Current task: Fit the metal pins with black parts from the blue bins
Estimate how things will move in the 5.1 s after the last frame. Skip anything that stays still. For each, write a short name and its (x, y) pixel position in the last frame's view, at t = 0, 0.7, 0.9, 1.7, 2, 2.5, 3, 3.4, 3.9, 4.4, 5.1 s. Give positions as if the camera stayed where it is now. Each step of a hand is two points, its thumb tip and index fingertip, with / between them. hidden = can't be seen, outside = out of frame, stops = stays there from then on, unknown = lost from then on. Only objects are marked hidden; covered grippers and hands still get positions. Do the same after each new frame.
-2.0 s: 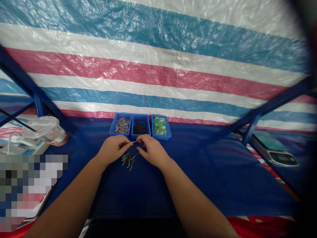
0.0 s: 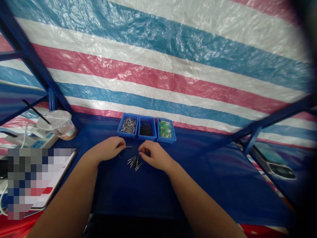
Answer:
thin metal pin: (129, 147) (129, 128) hidden hidden hidden hidden hidden hidden hidden hidden hidden
thin metal pin: hidden hidden hidden (142, 146) (143, 148) (133, 130) hidden hidden hidden hidden hidden
thin metal pin: hidden hidden hidden hidden hidden (145, 143) (143, 145) (139, 136) (126, 129) hidden hidden
thin metal pin: hidden hidden hidden hidden hidden hidden hidden hidden (134, 159) (143, 150) (132, 132)
left hand: (124, 147)/(124, 149) (128, 128)/(124, 130) (128, 130)/(123, 134) (142, 150)/(139, 151) (141, 147)/(139, 150) (134, 131)/(129, 129) (140, 148)/(139, 149) (136, 138)/(135, 138) (126, 131)/(122, 133) (142, 149)/(140, 150) (132, 134)/(127, 137)
right hand: (142, 154)/(139, 153) (143, 167)/(141, 165) (142, 166)/(141, 164) (148, 149)/(147, 150) (147, 149)/(146, 151) (150, 146)/(149, 148) (149, 147)/(148, 148) (148, 149)/(147, 142) (141, 157)/(139, 157) (148, 149)/(145, 150) (147, 149)/(145, 144)

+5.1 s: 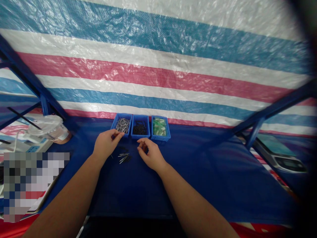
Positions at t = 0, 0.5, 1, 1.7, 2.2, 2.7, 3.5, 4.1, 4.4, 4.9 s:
thin metal pin: (115, 144) (115, 144) (115, 144) (120, 143) (120, 138) hidden hidden hidden hidden hidden
thin metal pin: (114, 149) (114, 149) (114, 149) (114, 149) (114, 149) (114, 149) (114, 149) (113, 149) (115, 149) (119, 130)
left hand: (123, 134)/(120, 137) (113, 138)/(112, 140) (114, 148)/(114, 147) (118, 144)/(118, 144) (123, 142)/(122, 140) (127, 147)/(125, 150) (107, 137)/(106, 135) (111, 149)/(114, 146) (113, 148)/(114, 148) (120, 132)/(120, 127)
right hand: (139, 148)/(137, 143) (136, 155)/(134, 154) (126, 161)/(122, 155) (128, 155)/(126, 155) (131, 151)/(128, 150) (132, 148)/(130, 147) (139, 144)/(139, 138) (140, 143)/(138, 138) (130, 158)/(127, 153) (128, 157)/(127, 155)

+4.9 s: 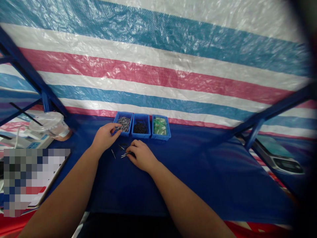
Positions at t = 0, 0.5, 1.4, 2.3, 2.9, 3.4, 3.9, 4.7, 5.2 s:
thin metal pin: (113, 154) (114, 156) (120, 129) hidden hidden hidden hidden hidden hidden
thin metal pin: hidden hidden (126, 147) (131, 143) (124, 130) hidden hidden hidden hidden
thin metal pin: hidden hidden hidden hidden (135, 143) (135, 142) (130, 127) hidden hidden
thin metal pin: hidden hidden hidden hidden hidden hidden (138, 140) (135, 142) (126, 125)
left hand: (120, 130)/(120, 126) (113, 152)/(116, 148) (121, 130)/(116, 126) (128, 143)/(130, 141) (122, 131)/(124, 131) (132, 143)/(133, 142) (125, 131)/(124, 133) (133, 143)/(134, 144) (123, 130)/(123, 132)
right hand: (128, 155)/(127, 153) (129, 153)/(129, 153) (131, 148)/(130, 148) (137, 143)/(135, 144) (139, 142)/(140, 143) (139, 142)/(139, 142) (139, 141)/(139, 141) (138, 143)/(138, 138) (137, 144)/(136, 144)

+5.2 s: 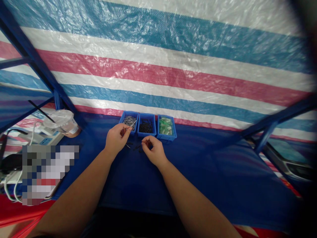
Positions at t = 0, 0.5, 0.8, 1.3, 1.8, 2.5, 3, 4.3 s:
left hand: (130, 128)/(130, 131) (128, 127)/(127, 129) (127, 126)/(126, 128) (128, 132)/(125, 136) (126, 145)/(127, 145) stops
right hand: (143, 143)/(143, 143) (142, 144)/(142, 144) (142, 144)/(142, 144) (143, 145)/(142, 144) (144, 151)/(141, 147) (147, 139)/(146, 139) (140, 150)/(136, 145) (141, 143)/(139, 143)

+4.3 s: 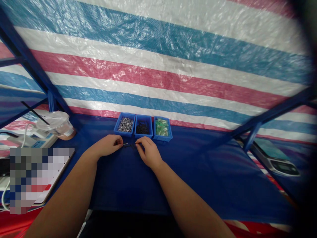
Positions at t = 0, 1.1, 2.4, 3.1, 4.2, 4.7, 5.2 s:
right hand: (138, 145)/(136, 144) (138, 148)/(135, 149) (138, 142)/(135, 142) (129, 150)/(124, 149) (126, 154)/(122, 153) (140, 139)/(137, 134) (127, 154)/(120, 147)

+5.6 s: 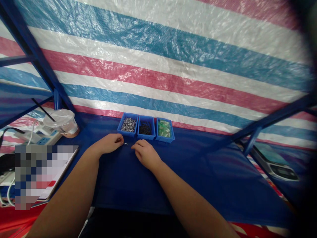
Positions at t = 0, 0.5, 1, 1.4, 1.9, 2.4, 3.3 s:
blue bin of metal pins: (129, 124) (129, 124) (129, 124) (129, 124) (127, 127) (116, 142) (111, 157)
blue bin of black parts: (146, 128) (146, 128) (146, 128) (146, 128) (146, 128) (145, 132) (152, 161)
thin metal pin: (125, 143) (126, 143) (127, 124) hidden hidden hidden hidden
left hand: (123, 142)/(123, 143) (123, 142)/(123, 143) (125, 124)/(123, 124) (126, 127)/(125, 125) (119, 131)/(118, 128) (112, 151)/(106, 153) (104, 175)/(97, 177)
right hand: (136, 148)/(131, 149) (140, 144)/(136, 143) (137, 149)/(134, 149) (137, 149)/(134, 149) (145, 141)/(143, 133) (147, 144)/(145, 141) (154, 181)/(162, 176)

